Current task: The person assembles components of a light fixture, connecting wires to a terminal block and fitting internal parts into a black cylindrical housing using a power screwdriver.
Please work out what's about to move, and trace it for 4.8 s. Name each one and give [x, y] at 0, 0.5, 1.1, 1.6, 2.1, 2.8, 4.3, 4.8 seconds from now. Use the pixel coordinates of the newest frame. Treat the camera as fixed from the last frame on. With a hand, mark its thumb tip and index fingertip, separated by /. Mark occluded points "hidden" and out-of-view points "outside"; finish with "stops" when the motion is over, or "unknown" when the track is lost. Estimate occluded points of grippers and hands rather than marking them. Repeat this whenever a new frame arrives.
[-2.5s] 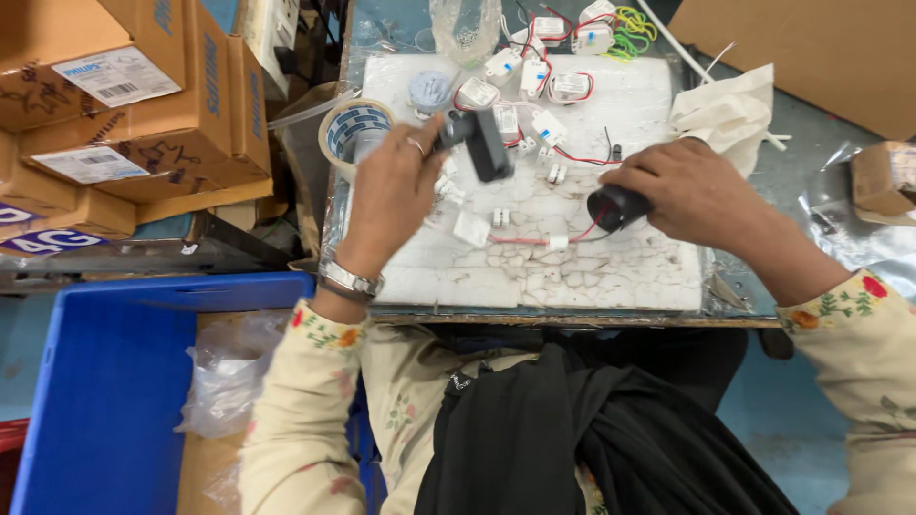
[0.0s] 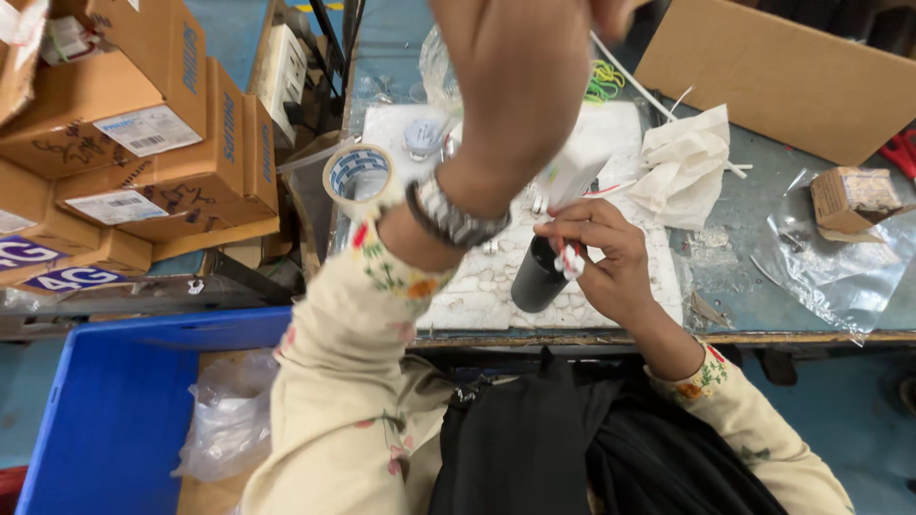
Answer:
black cylindrical housing: [540, 275] [547, 272] [539, 260] [539, 260] [539, 260] [539, 260] [541, 259] [556, 243]
black track adapter with hinged end cap: hidden outside outside outside [441, 172] [449, 221] [491, 243] [481, 230]
white LED driver box: [572, 172] [588, 161] [604, 150] [561, 196] [632, 190] [537, 242] hidden hidden
left hand: outside outside outside outside/[516, 23] [497, 155]/[507, 141] [500, 194]/[500, 182] [549, 211]/[538, 196] [534, 209]/[537, 183]
right hand: [561, 246]/[541, 228] [569, 241]/[550, 224] [545, 256]/[661, 120] [529, 213]/[549, 184] [597, 199]/[632, 170] [518, 241]/[521, 216] [548, 278]/[556, 249] [543, 299]/[563, 263]

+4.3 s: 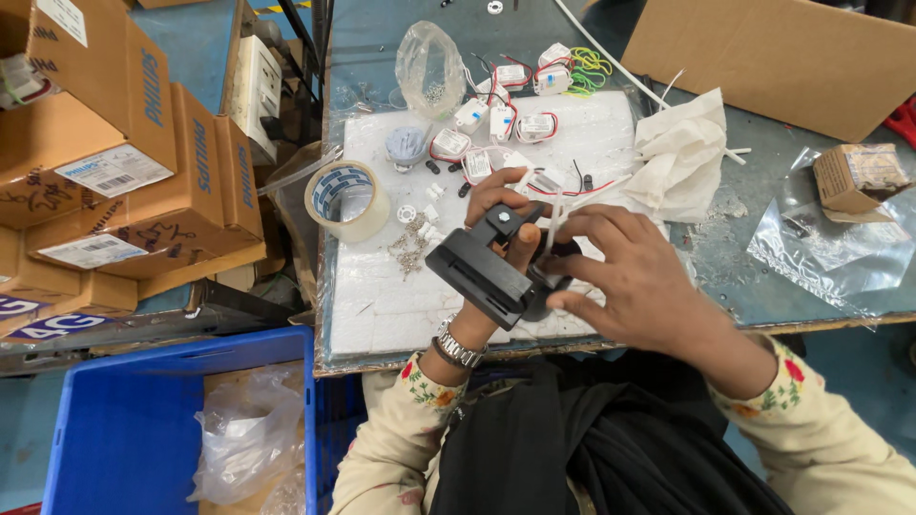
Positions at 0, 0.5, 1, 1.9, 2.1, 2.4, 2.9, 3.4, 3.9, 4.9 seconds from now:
black cylindrical housing: [538, 296] [553, 274] [536, 298] [543, 302] [552, 287] [563, 283] [562, 286] [549, 303] [542, 250] [541, 253]
black track adapter with hinged end cap: [484, 269] [471, 260] [476, 251] [585, 251] [543, 188] [519, 209] [537, 200] [579, 241] [598, 239] [646, 219]
left hand: [542, 232]/[529, 214] [526, 237]/[527, 203] [536, 218]/[523, 183] [582, 247]/[571, 205] [572, 220]/[580, 206] [556, 219]/[562, 207] [541, 221]/[535, 198] [575, 249]/[565, 202] [568, 242]/[548, 221] [585, 253]/[555, 226]
right hand: [547, 305]/[553, 272] [544, 327]/[562, 285] [540, 314]/[548, 283] [547, 292]/[577, 243] [553, 286]/[584, 228] [583, 252]/[576, 233] [577, 261]/[576, 233] [581, 243]/[578, 230] [631, 179]/[608, 137] [658, 223]/[654, 215]

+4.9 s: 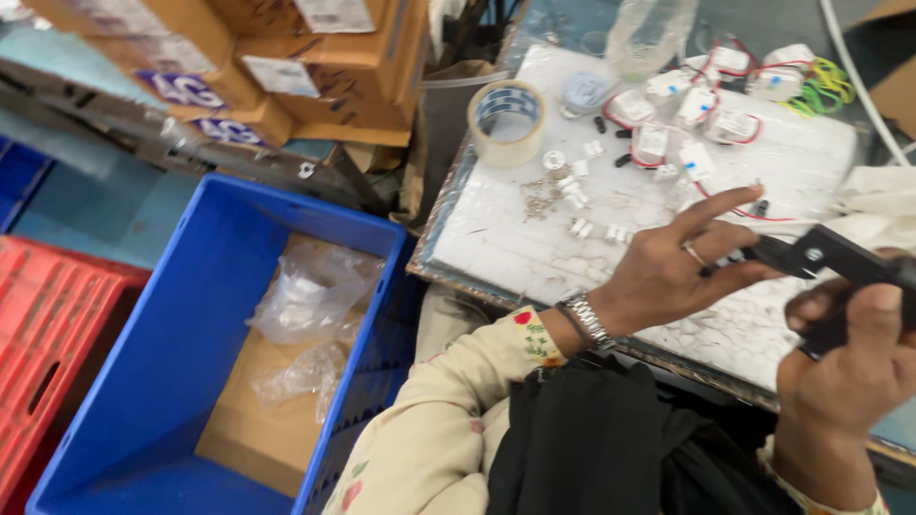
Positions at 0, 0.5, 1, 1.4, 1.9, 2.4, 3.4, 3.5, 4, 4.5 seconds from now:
black cylindrical housing: [744, 257] [737, 271] [732, 283] [705, 285] [710, 280] [717, 274] [709, 281] stops
black track adapter with hinged end cap: [859, 279] [839, 281] [818, 283] [802, 285] [891, 281] [866, 282] [784, 285] [776, 278] [745, 268] [740, 263]
left hand: [765, 282]/[744, 239] [750, 289]/[725, 277] [734, 262]/[730, 249] [745, 296]/[728, 258] [724, 337]/[728, 246] [721, 331]/[752, 245] [720, 319]/[744, 232] [717, 321]/[739, 247] [710, 319]/[724, 262] [696, 322]/[720, 279]

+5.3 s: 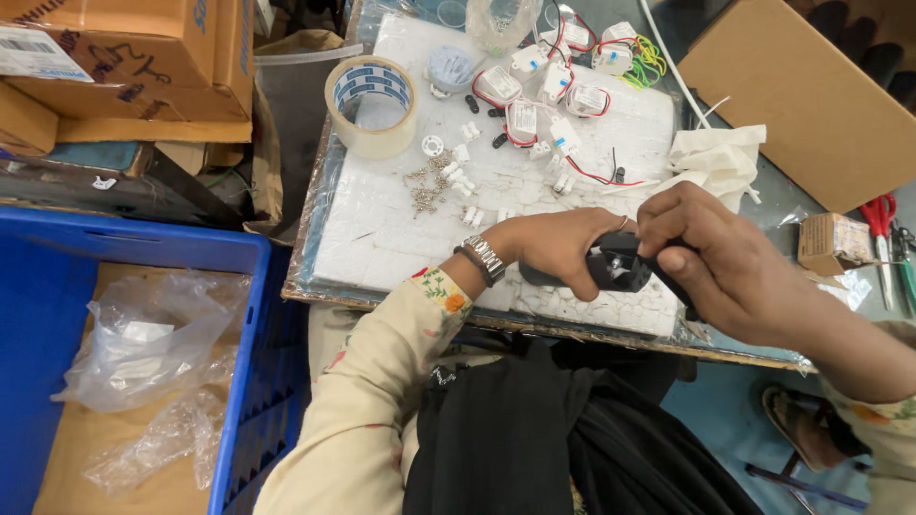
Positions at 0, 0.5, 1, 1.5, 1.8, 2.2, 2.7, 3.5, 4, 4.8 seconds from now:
black cylindrical housing: [580, 265] [578, 265] [592, 259] [610, 273] [645, 274] [639, 275] [586, 290] [586, 292] [585, 289] [613, 285]
black track adapter with hinged end cap: [667, 266] [661, 272] [662, 272] [674, 269] [680, 257] [663, 242] [652, 232] [658, 241] [671, 251] [698, 290]
left hand: [588, 298]/[624, 262] [588, 297]/[621, 262] [624, 287]/[613, 240] [646, 304]/[627, 224] [692, 296]/[705, 225] [677, 245]/[671, 202] [648, 192]/[640, 195] [645, 199]/[638, 205] [655, 201]/[647, 204] [643, 324]/[643, 244]
right hand: [661, 254]/[651, 247] [650, 248]/[648, 247] [660, 223]/[645, 227] [658, 223]/[648, 200] [692, 238]/[728, 155] [672, 288]/[717, 260] [610, 286]/[657, 285] [623, 270]/[631, 259] [620, 270]/[647, 243] [672, 314]/[722, 248]

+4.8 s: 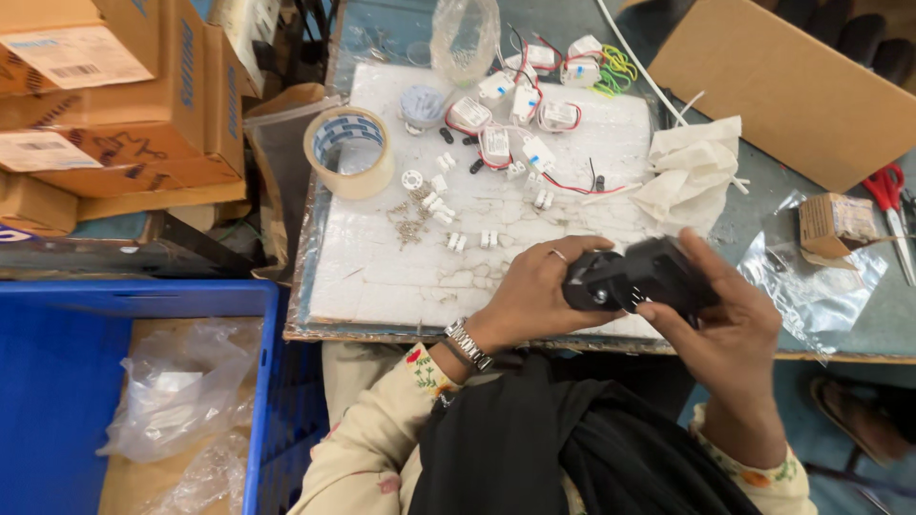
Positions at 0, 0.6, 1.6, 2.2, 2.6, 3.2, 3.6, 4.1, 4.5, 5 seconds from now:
black track adapter with hinged end cap: [664, 278] [686, 294] [659, 275] [656, 268] [653, 276] [659, 282] [661, 292] [654, 291] [643, 313] [657, 319]
left hand: [617, 317]/[606, 241] [614, 313]/[619, 257] [606, 310]/[609, 251] [605, 311]/[606, 248] [601, 311]/[608, 253] [605, 313]/[608, 254] [612, 319]/[611, 264] [620, 318]/[614, 261] [616, 329]/[614, 271] [626, 331]/[619, 277]
right hand: [643, 304]/[680, 234] [658, 316]/[701, 262] [638, 298]/[658, 221] [632, 291]/[651, 215] [630, 300]/[647, 219] [636, 305]/[656, 230] [644, 313]/[665, 245] [634, 309]/[659, 244] [630, 332]/[651, 277] [645, 336]/[665, 286]

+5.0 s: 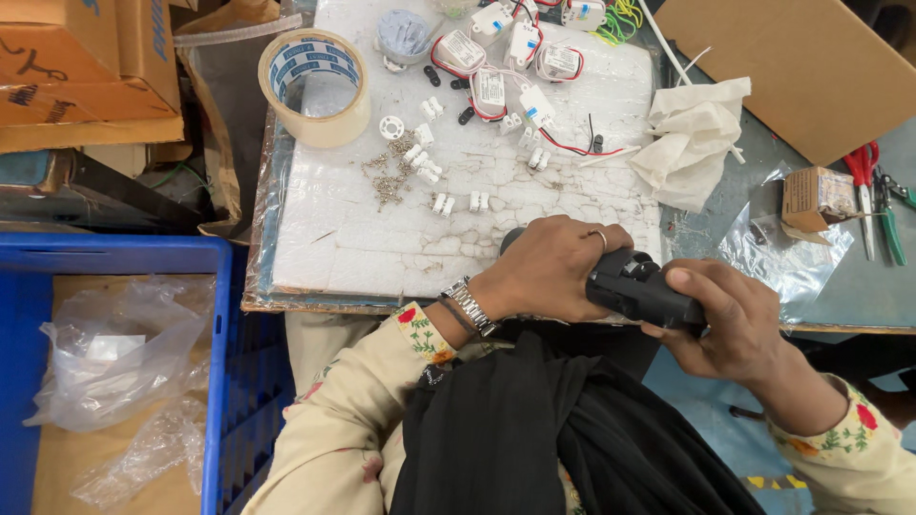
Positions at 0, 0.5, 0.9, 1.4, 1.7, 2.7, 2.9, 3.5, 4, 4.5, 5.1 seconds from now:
black cylindrical housing: [572, 266] [573, 267] [574, 271] [573, 267] [574, 267] [589, 257] [588, 254] [585, 255] [585, 251] [584, 250] [591, 228]
black track adapter with hinged end cap: [658, 300] [656, 316] [668, 327] [689, 333] [675, 311] [685, 261] [685, 264] [671, 256] [660, 243] [649, 244] [662, 204]
left hand: [623, 310]/[621, 252] [618, 309]/[622, 254] [613, 307]/[625, 258] [616, 305]/[636, 253] [618, 309]/[628, 249] [613, 290]/[625, 223] [610, 288]/[623, 221] [608, 287]/[619, 223] [605, 284]/[614, 221] [601, 283]/[612, 223] [590, 268]/[605, 217]
right hand: [641, 316]/[674, 267] [640, 325]/[674, 291] [675, 333]/[674, 291] [672, 329]/[696, 287] [671, 320]/[681, 266] [679, 295]/[687, 215] [677, 294]/[688, 215] [657, 285]/[665, 207] [647, 269]/[663, 194] [633, 272]/[653, 192] [638, 222]/[632, 132]

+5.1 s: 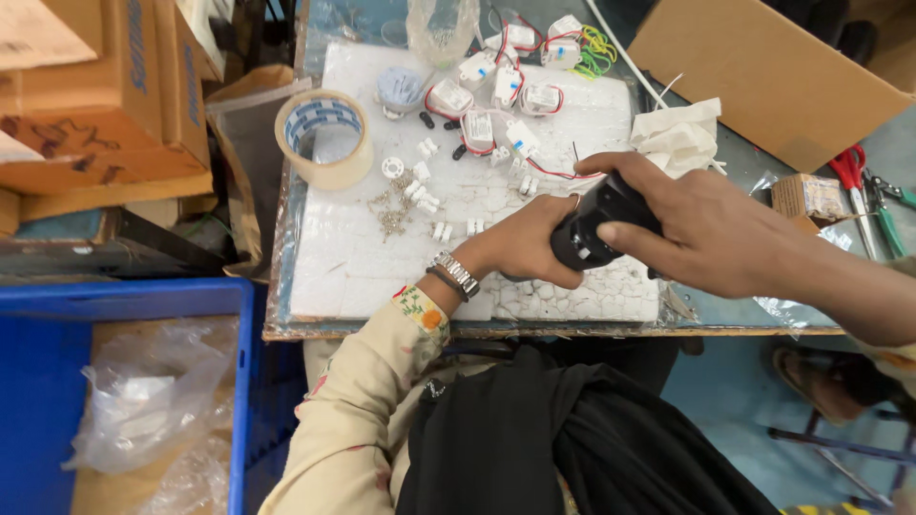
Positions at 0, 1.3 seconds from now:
left hand: [575, 279]/[585, 233] [598, 246]/[575, 202]
right hand: [604, 231]/[592, 156] [621, 198]/[614, 173]

